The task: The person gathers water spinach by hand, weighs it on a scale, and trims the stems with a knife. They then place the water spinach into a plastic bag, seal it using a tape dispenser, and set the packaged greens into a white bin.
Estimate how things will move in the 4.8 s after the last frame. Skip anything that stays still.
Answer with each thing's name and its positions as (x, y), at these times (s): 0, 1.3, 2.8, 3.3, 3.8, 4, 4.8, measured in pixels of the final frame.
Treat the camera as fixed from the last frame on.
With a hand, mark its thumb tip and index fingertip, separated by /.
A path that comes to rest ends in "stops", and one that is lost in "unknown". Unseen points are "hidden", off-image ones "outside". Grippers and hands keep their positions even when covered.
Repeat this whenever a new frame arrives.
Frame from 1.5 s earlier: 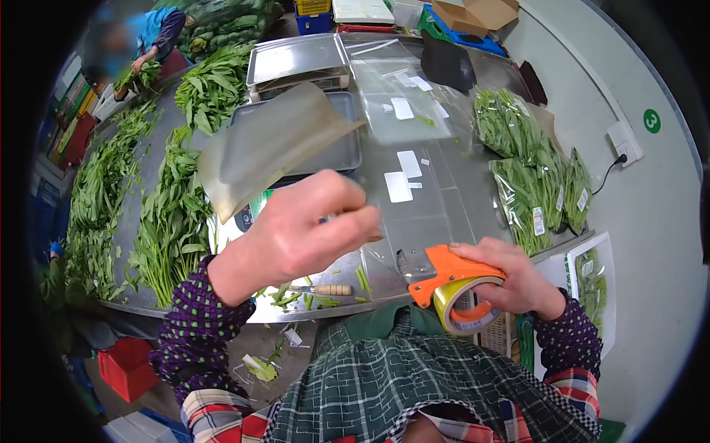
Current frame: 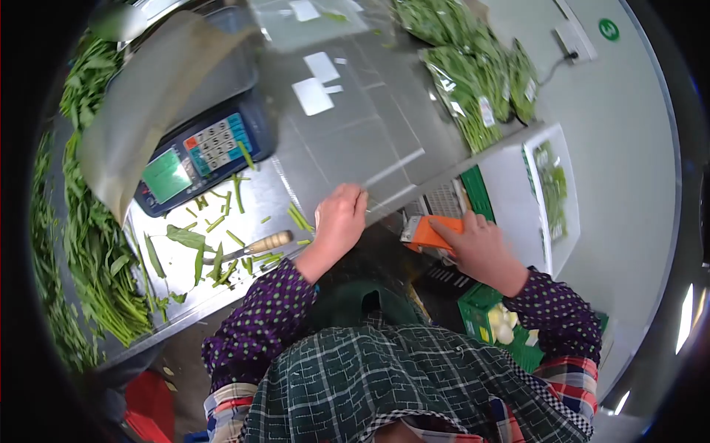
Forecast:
orange tape dispenser with yellow roll: (435, 234) (429, 277) (411, 259) (399, 249) (394, 272) (395, 281) (399, 278)
left hand: (362, 195)/(359, 192) (381, 201)/(379, 194) (250, 349)/(243, 350) (251, 339)/(245, 338) (252, 343)/(252, 344) (242, 336)/(239, 338) (329, 322)/(362, 319)
right hand: (454, 249)/(434, 220) (434, 276)/(441, 264) (410, 268)/(386, 250) (401, 261)/(377, 241) (403, 275)/(382, 243) (405, 279)/(381, 238) (406, 269)/(398, 241)

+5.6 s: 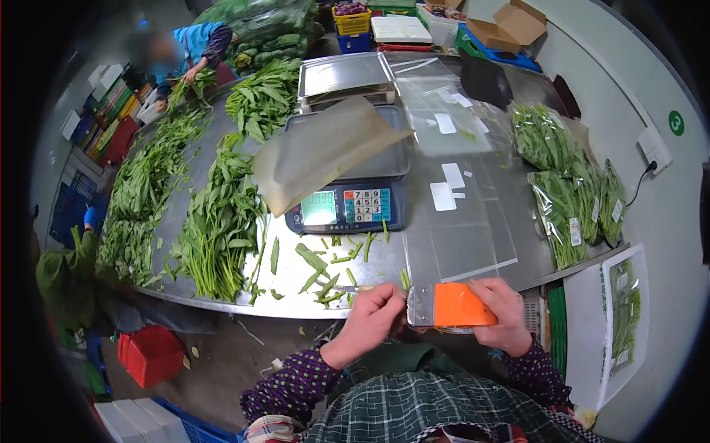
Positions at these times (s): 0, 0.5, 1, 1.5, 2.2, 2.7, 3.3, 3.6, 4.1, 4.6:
orange tape dispenser with yellow roll: (453, 307) (416, 188) (393, 151) (399, 164) (406, 181) (411, 190) (412, 190) (413, 195) (410, 211) (414, 227)
translucent beige plastic sheet: (324, 147) (324, 147) (324, 147) (324, 151) (328, 154) (334, 152) (338, 148) (340, 148) (347, 146) (355, 142)
left hand: (403, 293)/(405, 307) (325, 114)/(318, 126) (349, 136)/(344, 146) (354, 142)/(350, 151) (366, 158)/(356, 157) (368, 172)/(368, 161) (369, 190)/(381, 166) (372, 187)/(382, 167) (366, 188)/(386, 168) (367, 184)/(388, 167)
right hand: (475, 312)/(470, 283) (443, 212)/(443, 164) (417, 167)/(413, 129) (422, 181)/(420, 141) (431, 201)/(428, 163) (433, 210)/(434, 178) (432, 216)/(437, 180) (428, 220)/(436, 186) (424, 243)/(437, 206) (425, 260)/(443, 224)

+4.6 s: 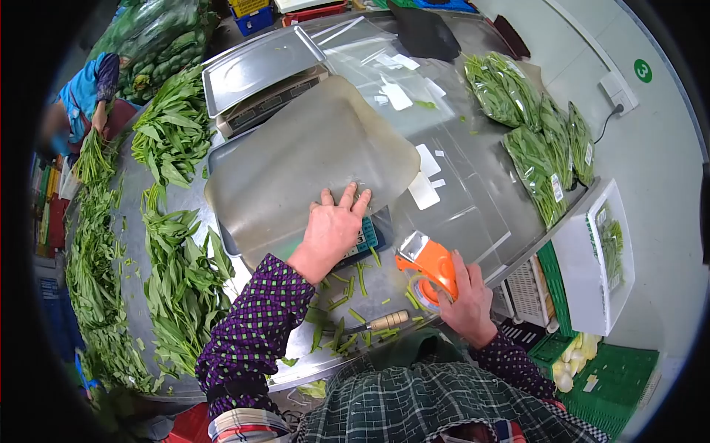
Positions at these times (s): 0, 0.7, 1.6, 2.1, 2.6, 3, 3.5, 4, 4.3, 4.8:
orange tape dispenser with yellow roll: (427, 269) (553, 330) (553, 319) (530, 319) (522, 342) (576, 323) (602, 268) stops
translucent beige plastic sheet: (311, 172) (477, 245) (483, 245) (479, 246) (489, 242) (487, 247) (482, 245) (486, 254) (496, 254) (493, 255)
left hand: (344, 221)/(364, 191) (484, 284)/(500, 261) (504, 284)/(507, 255) (496, 288)/(507, 257) (503, 288)/(506, 258) (488, 291)/(500, 267) (488, 279)/(493, 266) (497, 272)/(496, 264) stops
right hand: (443, 292)/(457, 253) (523, 343)/(542, 321) (512, 331)/(526, 310) (481, 313)/(485, 309) (493, 348)/(500, 337) (534, 319)/(535, 310) (543, 268)/(545, 257) (527, 281)/(524, 278) (529, 259)/(519, 255) (524, 261)/(518, 263)

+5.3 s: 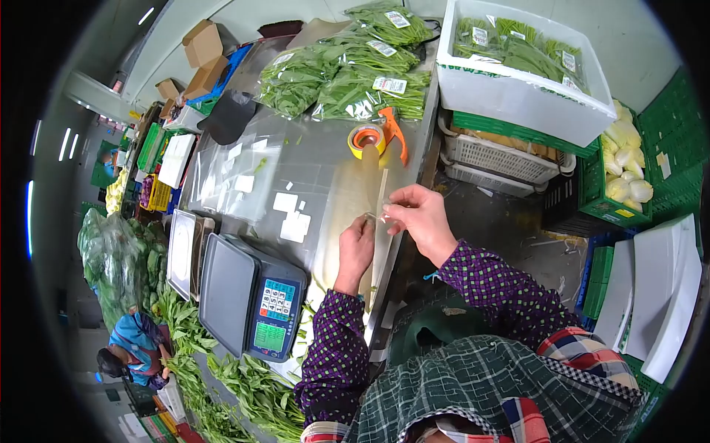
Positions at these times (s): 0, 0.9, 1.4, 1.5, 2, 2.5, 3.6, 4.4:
translucent beige plastic sheet: (351, 224) (382, 232) (382, 232) (381, 232) (363, 225) (351, 231) (323, 236) (355, 232)
left hand: (369, 222)/(368, 215) (371, 220)/(382, 213) (365, 221)/(379, 209) (364, 219)/(377, 210) (358, 232)/(362, 214) (340, 252)/(343, 224) (419, 241)/(381, 207) (412, 266)/(384, 235)
right hand: (387, 206)/(390, 200) (395, 201)/(398, 196) (393, 204)/(403, 194) (388, 208)/(397, 198) (372, 207)/(382, 192) (365, 208)/(366, 201) (393, 199)/(390, 196) (407, 227)/(407, 226)

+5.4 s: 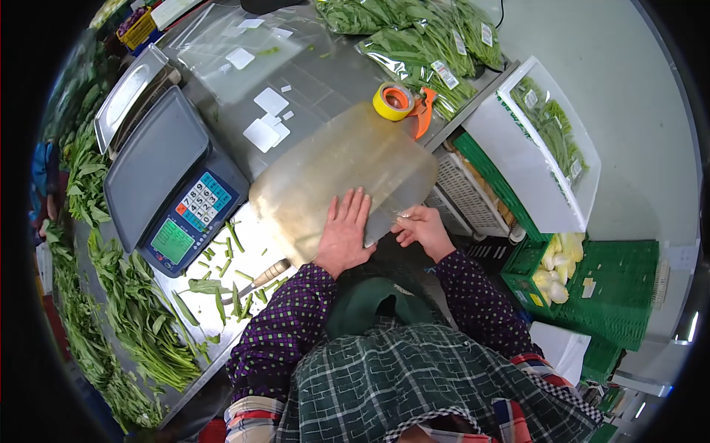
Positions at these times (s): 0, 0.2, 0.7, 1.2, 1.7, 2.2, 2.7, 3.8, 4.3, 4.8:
right hand: (398, 218)/(395, 218) (392, 211)/(391, 217) (398, 230)/(396, 235) (402, 212)/(393, 214) (403, 204)/(393, 210) (394, 210)/(386, 213) (398, 194)/(392, 199) (360, 229)/(361, 237) (384, 197)/(384, 206) (391, 204)/(388, 211)

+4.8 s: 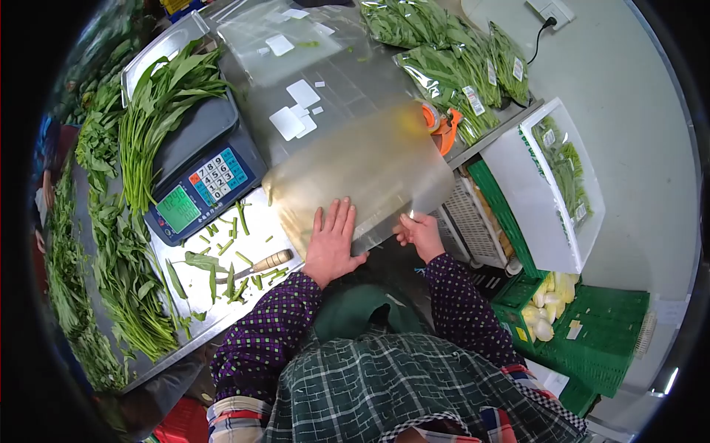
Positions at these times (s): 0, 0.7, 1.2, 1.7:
translucent beige plastic sheet: (357, 179) (327, 170) (325, 160) (329, 158)
left hand: (363, 254)/(351, 207) (362, 240)/(346, 204) (363, 218)/(342, 189) (378, 218)/(361, 187)
right hand: (403, 216)/(399, 222) (387, 193)/(391, 202) (454, 127)/(459, 141) (419, 121)/(433, 131)

